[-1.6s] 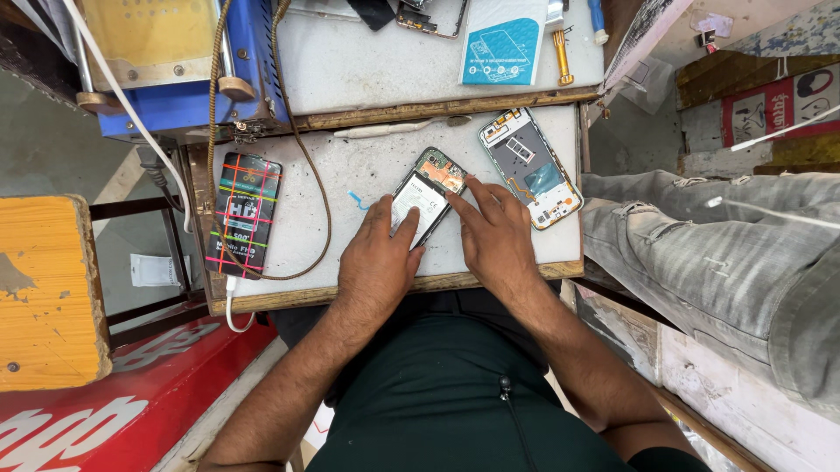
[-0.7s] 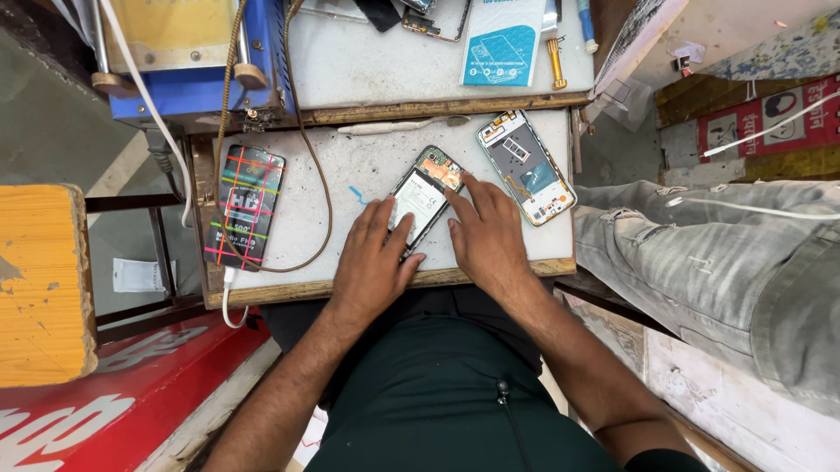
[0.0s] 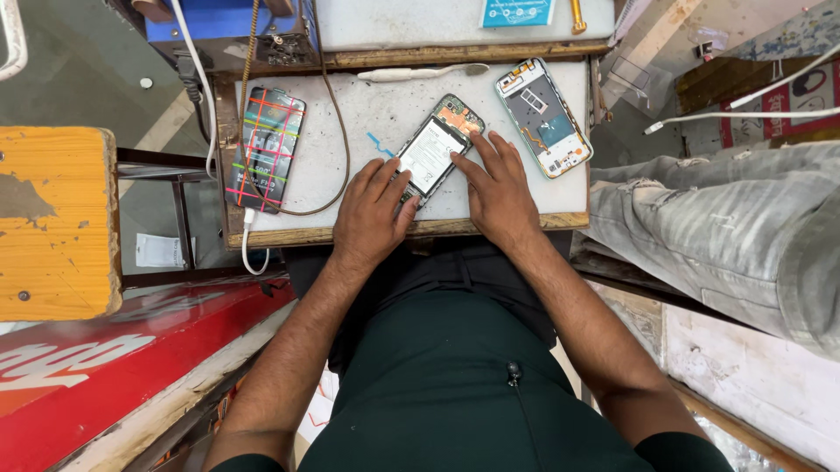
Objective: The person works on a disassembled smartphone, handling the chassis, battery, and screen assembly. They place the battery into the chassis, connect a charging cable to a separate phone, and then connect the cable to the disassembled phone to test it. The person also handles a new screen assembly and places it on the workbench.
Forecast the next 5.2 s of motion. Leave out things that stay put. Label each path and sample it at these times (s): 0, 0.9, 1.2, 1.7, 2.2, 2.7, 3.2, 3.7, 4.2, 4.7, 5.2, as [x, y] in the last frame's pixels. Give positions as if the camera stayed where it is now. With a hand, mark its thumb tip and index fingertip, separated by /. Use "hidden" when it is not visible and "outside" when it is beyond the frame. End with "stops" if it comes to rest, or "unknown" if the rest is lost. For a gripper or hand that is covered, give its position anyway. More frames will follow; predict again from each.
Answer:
opened phone chassis with white battery: [434, 152] [435, 151] [430, 150] [429, 152] [433, 162] [449, 175] [452, 177] [446, 169] [452, 165] stops
light green phone mid-frame: [543, 117] [543, 117] [543, 117] [543, 117] [543, 117] [536, 120] [514, 122] [501, 116] [503, 118] stops
grey phone back cover: [542, 114] [542, 114] [542, 114] [542, 114] [542, 114] [535, 116] [511, 118] [499, 112] stops
left hand: [415, 200]/[404, 173] [422, 210]/[407, 167] [416, 212]/[404, 170] [414, 213]/[396, 165] [405, 216]/[398, 175] [405, 222]/[414, 176] [407, 225]/[421, 181] [390, 205]/[410, 166] [358, 184]/[358, 159] [458, 145]/[467, 129] [460, 144]/[462, 130]
right hand: [475, 183]/[455, 156] [495, 190]/[472, 172] [516, 191]/[496, 177] [513, 193]/[495, 182] outside [522, 189]/[559, 131] [523, 176]/[544, 112] [522, 166]/[531, 112] [526, 166]/[546, 109] [523, 165]/[549, 109] [514, 168]/[526, 116]

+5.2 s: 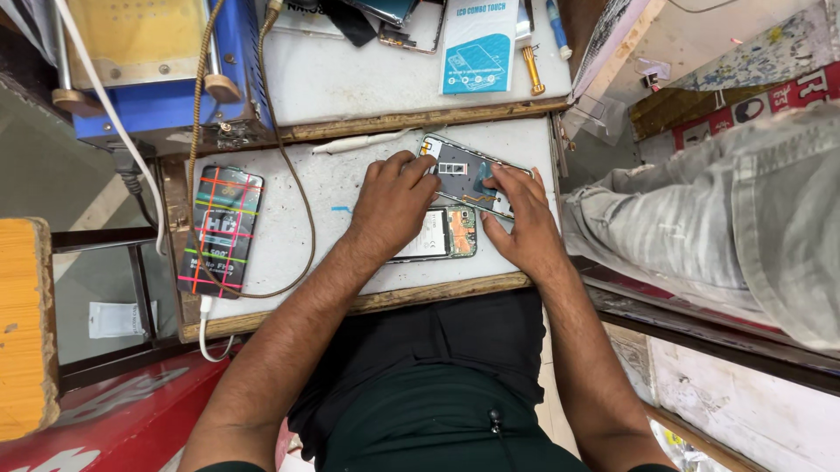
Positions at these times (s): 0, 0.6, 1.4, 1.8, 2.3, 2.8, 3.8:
light green phone mid-frame: [472, 177] [471, 175] [471, 174] [472, 169] [456, 143] [473, 155] [544, 139]
left hand: [431, 195]/[431, 181] [434, 190]/[434, 178] [440, 187]/[435, 176] [437, 182]/[431, 169] [394, 158]/[399, 149] [408, 169]/[424, 154] [406, 249]/[405, 200]
right hand: [487, 217]/[494, 167] [483, 215]/[493, 171] [492, 209]/[520, 156] [491, 208]/[532, 152] [503, 197]/[554, 146] [516, 183]/[552, 143] [507, 197]/[511, 189]

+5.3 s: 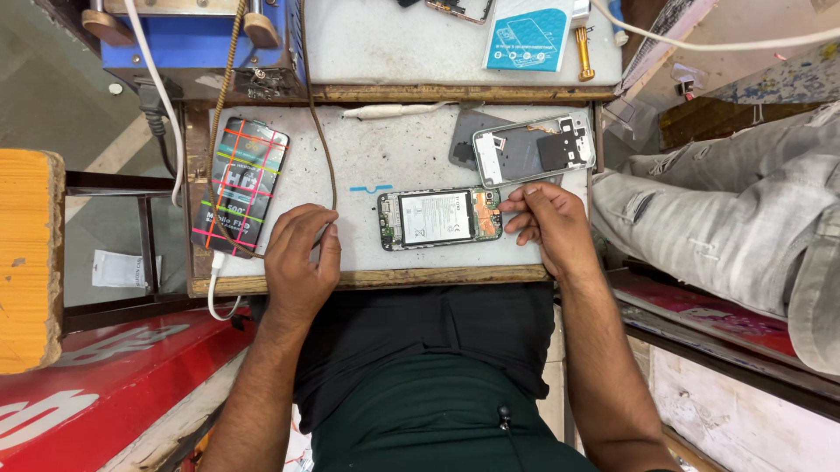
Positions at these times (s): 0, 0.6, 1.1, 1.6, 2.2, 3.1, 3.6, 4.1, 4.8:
light green phone mid-frame: [533, 149] [532, 143] [546, 92] [528, 151] [504, 175] [480, 192] [493, 138] stops
left hand: [330, 228]/[330, 214] [337, 227]/[339, 218] [336, 226]/[338, 216] [338, 224]/[340, 214] [342, 227]/[343, 214] [437, 240]/[438, 196] [449, 187]/[461, 145] [419, 259]/[425, 218] [442, 205]/[429, 171]
right hand: [532, 191]/[515, 197] [530, 181]/[530, 169] [585, 119]/[578, 117] [541, 118]/[517, 121] [516, 155]/[494, 147] [622, 207]/[606, 175] [581, 218]/[582, 185] [501, 234]/[511, 201] [468, 207]/[467, 178]

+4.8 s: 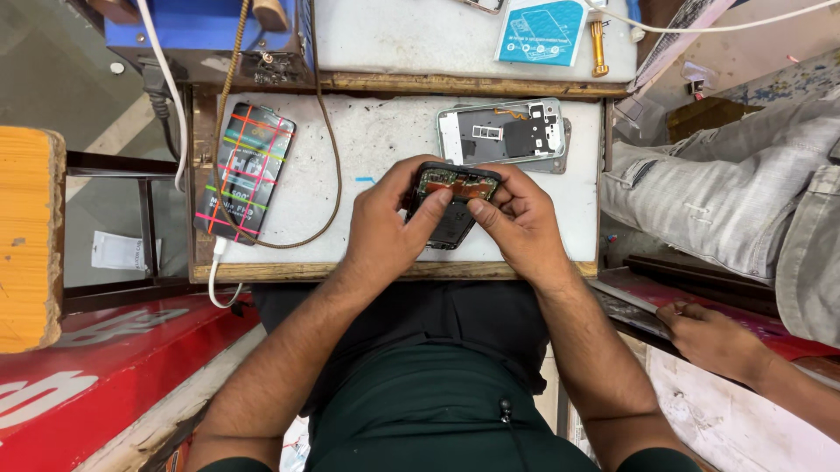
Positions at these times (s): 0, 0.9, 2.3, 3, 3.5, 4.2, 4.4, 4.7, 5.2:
opened phone chassis with white battery: [450, 205] [454, 209] [457, 208] [452, 192] [449, 211] [445, 230] stops
left hand: [447, 198]/[434, 164] [451, 203]/[438, 184] [457, 201]/[443, 187] [452, 204]/[431, 145] [449, 213]/[463, 163] [377, 236]/[375, 204] [370, 249]/[369, 216] [401, 267]/[402, 206] [401, 270]/[400, 206]
right hand: [473, 201]/[473, 172] [464, 203]/[465, 185] [465, 200]/[466, 189] [514, 162]/[481, 147] [502, 201]/[497, 172] [494, 235]/[515, 200] [513, 229]/[523, 198] [497, 243]/[511, 198] [489, 244]/[500, 199]

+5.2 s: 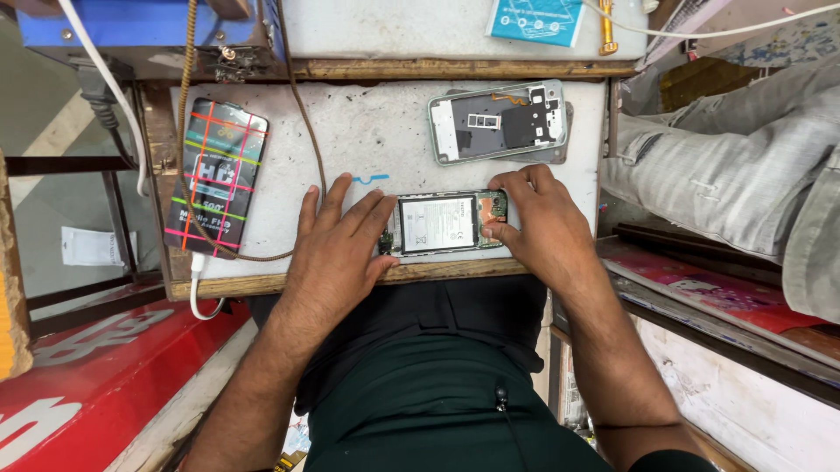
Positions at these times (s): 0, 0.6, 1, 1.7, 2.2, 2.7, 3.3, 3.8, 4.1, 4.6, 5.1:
opened phone chassis with white battery: [441, 223] [440, 221] [438, 218] [438, 218] [438, 218] [443, 218] [498, 124] [535, 124] [524, 127] stops
phone with plaid screen protector: [217, 177] [217, 177] [217, 177] [217, 177] [217, 177] [217, 177] [217, 177] [217, 177] [217, 177] [222, 170] [200, 152]
left hand: [394, 264]/[390, 197] [384, 249]/[374, 188] [119, 147]/[116, 144] [139, 111]/[107, 101] [141, 156]/[74, 118] [411, 250]/[432, 200] [460, 153]/[488, 83] [492, 159]/[534, 88] [418, 187]/[418, 134] [239, 223]/[198, 186] [239, 193]/[180, 155]
right hand: [484, 233]/[496, 185] [504, 219]/[508, 188] [611, 162]/[618, 141] [588, 151]/[592, 125] [598, 149]/[591, 129] [596, 153]/[590, 131] [590, 145]/[588, 124] [597, 144]/[593, 120] [599, 147]/[596, 124] [617, 154]/[619, 127] [758, 178]/[748, 144]

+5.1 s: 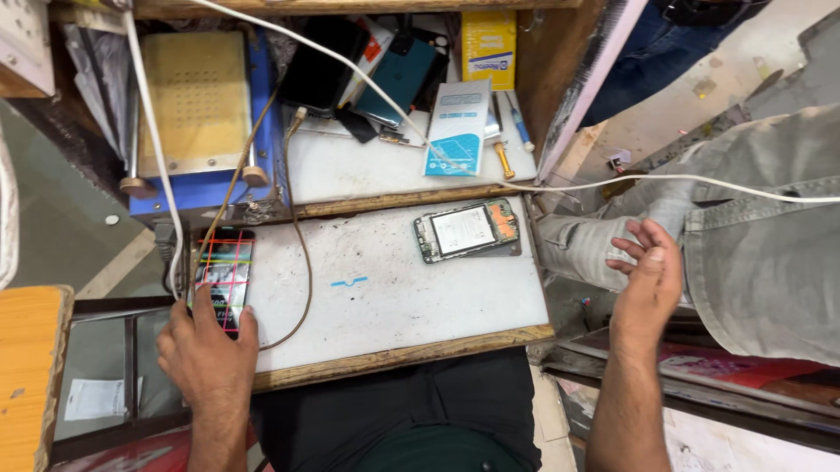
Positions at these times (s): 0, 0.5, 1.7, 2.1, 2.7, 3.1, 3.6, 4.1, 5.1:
black-screened phone with yellow-edged battery: hidden hidden hidden [755, 220] [522, 205] [533, 217] [527, 237] [532, 246] [464, 287]
white charging cable: [538, 189] [538, 189] [538, 189] [466, 162] [500, 178] [488, 194] [488, 224] [405, 314] [300, 315]
left hand: [249, 316]/[204, 288] [340, 324]/[340, 311] [351, 319]/[350, 308] [349, 319]/[350, 309] [480, 257]/[449, 198] [476, 256]/[457, 206] [486, 274]/[489, 258] [418, 311]/[426, 291] [420, 324]/[421, 314]
right hand: [659, 248]/[647, 226] [814, 257]/[804, 253] [798, 119]/[787, 111] [675, 222]/[695, 216] [536, 246]/[524, 218] [480, 204]/[470, 210] [555, 228]/[589, 204] [549, 251]/[591, 208] [472, 255]/[436, 254]

